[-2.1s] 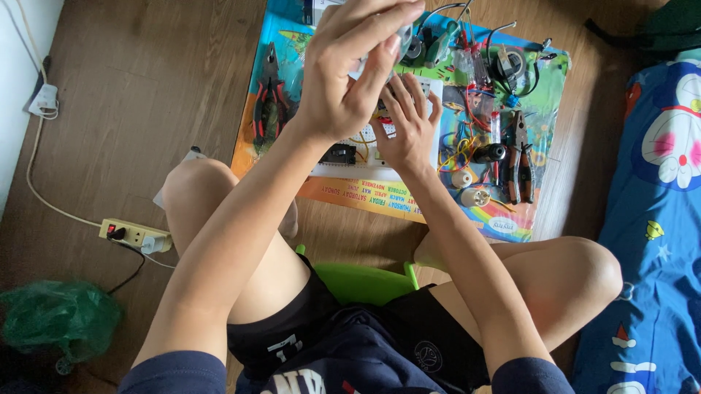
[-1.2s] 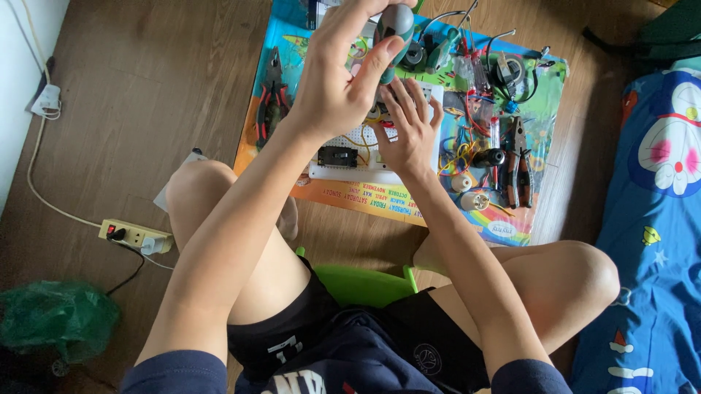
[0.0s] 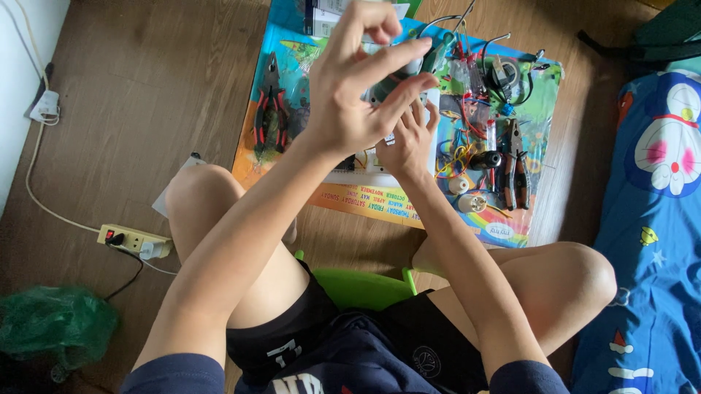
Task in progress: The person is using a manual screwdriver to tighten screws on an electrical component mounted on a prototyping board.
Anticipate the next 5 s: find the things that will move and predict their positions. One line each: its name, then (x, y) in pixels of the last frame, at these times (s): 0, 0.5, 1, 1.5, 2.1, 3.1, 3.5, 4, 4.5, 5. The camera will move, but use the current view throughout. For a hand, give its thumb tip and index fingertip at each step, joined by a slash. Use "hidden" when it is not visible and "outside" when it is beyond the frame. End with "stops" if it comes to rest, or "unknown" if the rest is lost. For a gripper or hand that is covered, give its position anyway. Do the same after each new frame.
green and grey screwdriver: (401, 70) (393, 55) (400, 58) (396, 54) (390, 59) (395, 57) (400, 57) (393, 51) (395, 64) (400, 51)
left hand: (433, 77)/(427, 44) (397, 50)/(417, 19) (428, 57)/(422, 25) (394, 45)/(413, 29) (430, 65)/(413, 17) (420, 61)/(418, 29) (427, 51)/(417, 22) (415, 56)/(419, 30) (439, 68)/(415, 24) (420, 57)/(418, 38)
right hand: (388, 127)/(386, 104) (368, 118)/(381, 96) (379, 123)/(383, 98) (367, 119)/(381, 95) (377, 121)/(383, 98) (375, 118)/(384, 102) (384, 122)/(387, 95) (372, 118)/(381, 98) (383, 126)/(386, 101) (372, 116)/(382, 97)

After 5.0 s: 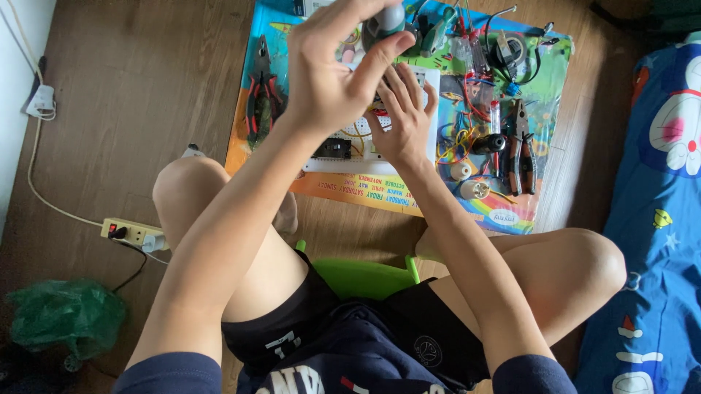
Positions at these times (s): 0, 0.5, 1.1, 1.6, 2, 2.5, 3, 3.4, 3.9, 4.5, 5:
green and grey screwdriver: (383, 26) (378, 34) (380, 32) (381, 36) (375, 30) (380, 23) (380, 32) (383, 33) stops
left hand: (406, 32)/(402, 10) (407, 37)/outside (410, 35)/(391, 31) (427, 24)/outside (406, 34)/(400, 20) (411, 18)/outside (407, 46)/(408, 10) (420, 19)/outside (418, 49)/(432, 0) (419, 35)/outside (419, 43)/outside
right hand: (366, 101)/(375, 80) (370, 105)/(377, 80) (365, 103)/(375, 79) (370, 103)/(376, 80) (364, 101)/(376, 78) (381, 108)/(383, 79) (362, 106)/(375, 79) (376, 108)/(379, 79) (368, 102)/(377, 91) (381, 109)/(381, 79) (372, 105)/(378, 79)

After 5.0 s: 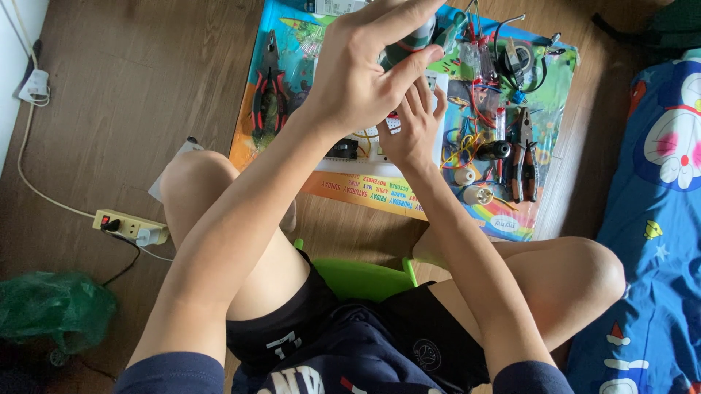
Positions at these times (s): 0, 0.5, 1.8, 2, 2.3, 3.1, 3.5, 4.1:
green and grey screwdriver: (407, 42) (410, 43) (400, 23) (397, 19) (399, 21) outside (357, 8) (379, 126)
short dark blue wire: hidden hidden hidden hidden hidden hidden (451, 152) (448, 123)
left hand: (441, 48)/outside (435, 54)/outside (429, 37)/outside (431, 31)/outside (432, 34)/outside outside (403, 8)/outside (419, 128)/(406, 83)
right hand: (382, 107)/(389, 81) (382, 107)/(390, 83) (373, 112)/(377, 115) (375, 111)/(378, 117) (375, 112)/(379, 118) (489, 136)/(491, 135) (458, 139)/(457, 125) (455, 121)/(453, 114)

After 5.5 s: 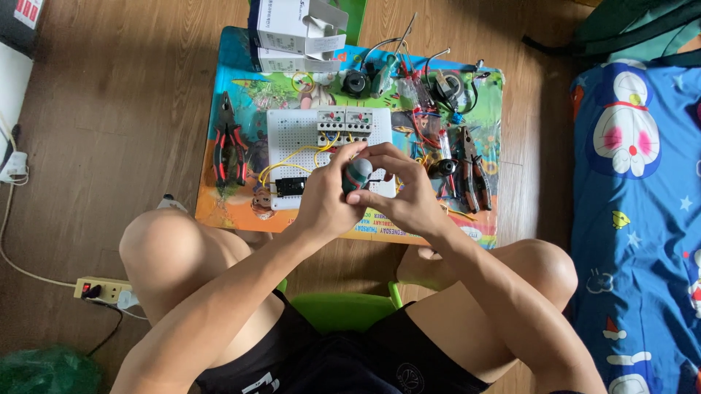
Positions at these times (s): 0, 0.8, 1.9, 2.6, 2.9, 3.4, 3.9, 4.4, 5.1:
green and grey screwdriver: (355, 177) (487, 115) (395, 98) (386, 77) (378, 77) stops
short dark blue wire: (377, 180) hidden (338, 152) (347, 157) (352, 160) (356, 161) (361, 158) (362, 153) (362, 149)
left hand: (362, 194)/(365, 148) (316, 136)/(325, 137) (321, 151)/(319, 167) (322, 164)/(322, 164) (347, 161)/(328, 173) (348, 163)/(338, 176) (354, 161)/(345, 174) (337, 160)/(343, 173) (342, 157)/(356, 149)
right hand: (347, 198)/(356, 168) (532, 122)/(538, 99) (395, 110)/(430, 74) (381, 78)/(410, 58) (375, 77)/(412, 32) (365, 80)/(390, 49) (364, 77)/(394, 44) (381, 79)/(377, 39) (365, 78)/(381, 49)

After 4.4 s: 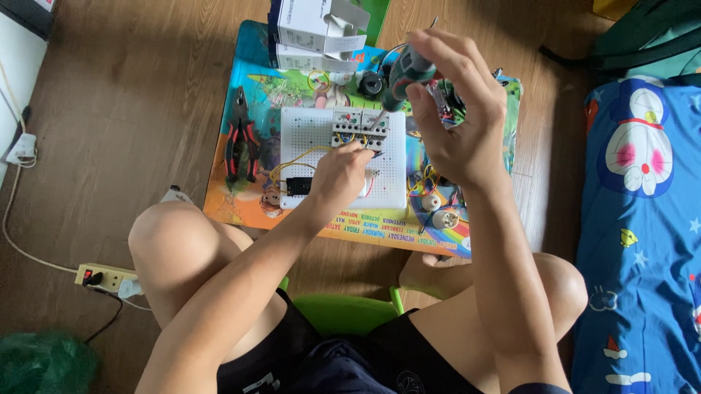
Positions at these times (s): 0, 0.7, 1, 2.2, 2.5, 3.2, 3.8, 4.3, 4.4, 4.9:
left hand: (350, 160)/(355, 173) (355, 157)/(370, 150) (357, 159)/(369, 153) (364, 161)/(368, 152) (363, 159)/(369, 153) (363, 155)/(369, 153) (363, 158)/(371, 151) (363, 156)/(371, 148) (364, 157)/(373, 147) (362, 152)/(366, 151)
right hand: (414, 81)/(414, 40) (398, 79)/(418, 50) (414, 80)/(411, 41) (399, 80)/(412, 51) (421, 83)/(408, 49) (433, 80)/(416, 43) (436, 82)/(421, 45) (416, 79)/(429, 43) (426, 81)/(428, 42) (434, 93)/(416, 56)

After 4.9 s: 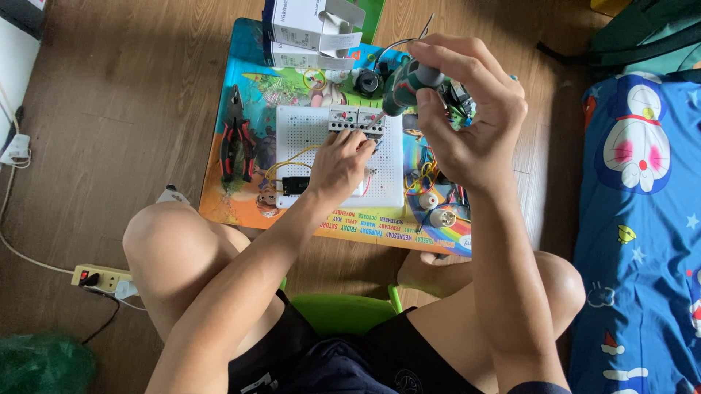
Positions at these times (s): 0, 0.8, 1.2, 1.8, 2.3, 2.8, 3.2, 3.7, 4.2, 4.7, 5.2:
green and grey screwdriver: (405, 86) (406, 84) (391, 88) (396, 87) (394, 87) (390, 87) (397, 84) (399, 87) (393, 90) (396, 90) (403, 88)
left hand: (359, 152)/(363, 151) (374, 146)/(367, 118) (374, 146)/(368, 120) (376, 146)/(368, 124) (375, 143)/(368, 126) (374, 142)/(368, 122) (375, 143)/(368, 120) (375, 141)/(368, 116) stops
right hand: (428, 93)/(409, 55) (397, 83)/(426, 39) (396, 93)/(393, 54) (395, 82)/(407, 54) (421, 89)/(398, 47) (407, 91)/(395, 51) (397, 88)/(410, 45) (386, 93)/(412, 49) (374, 93)/(399, 54) (382, 90)/(407, 48) (389, 85)/(411, 50)

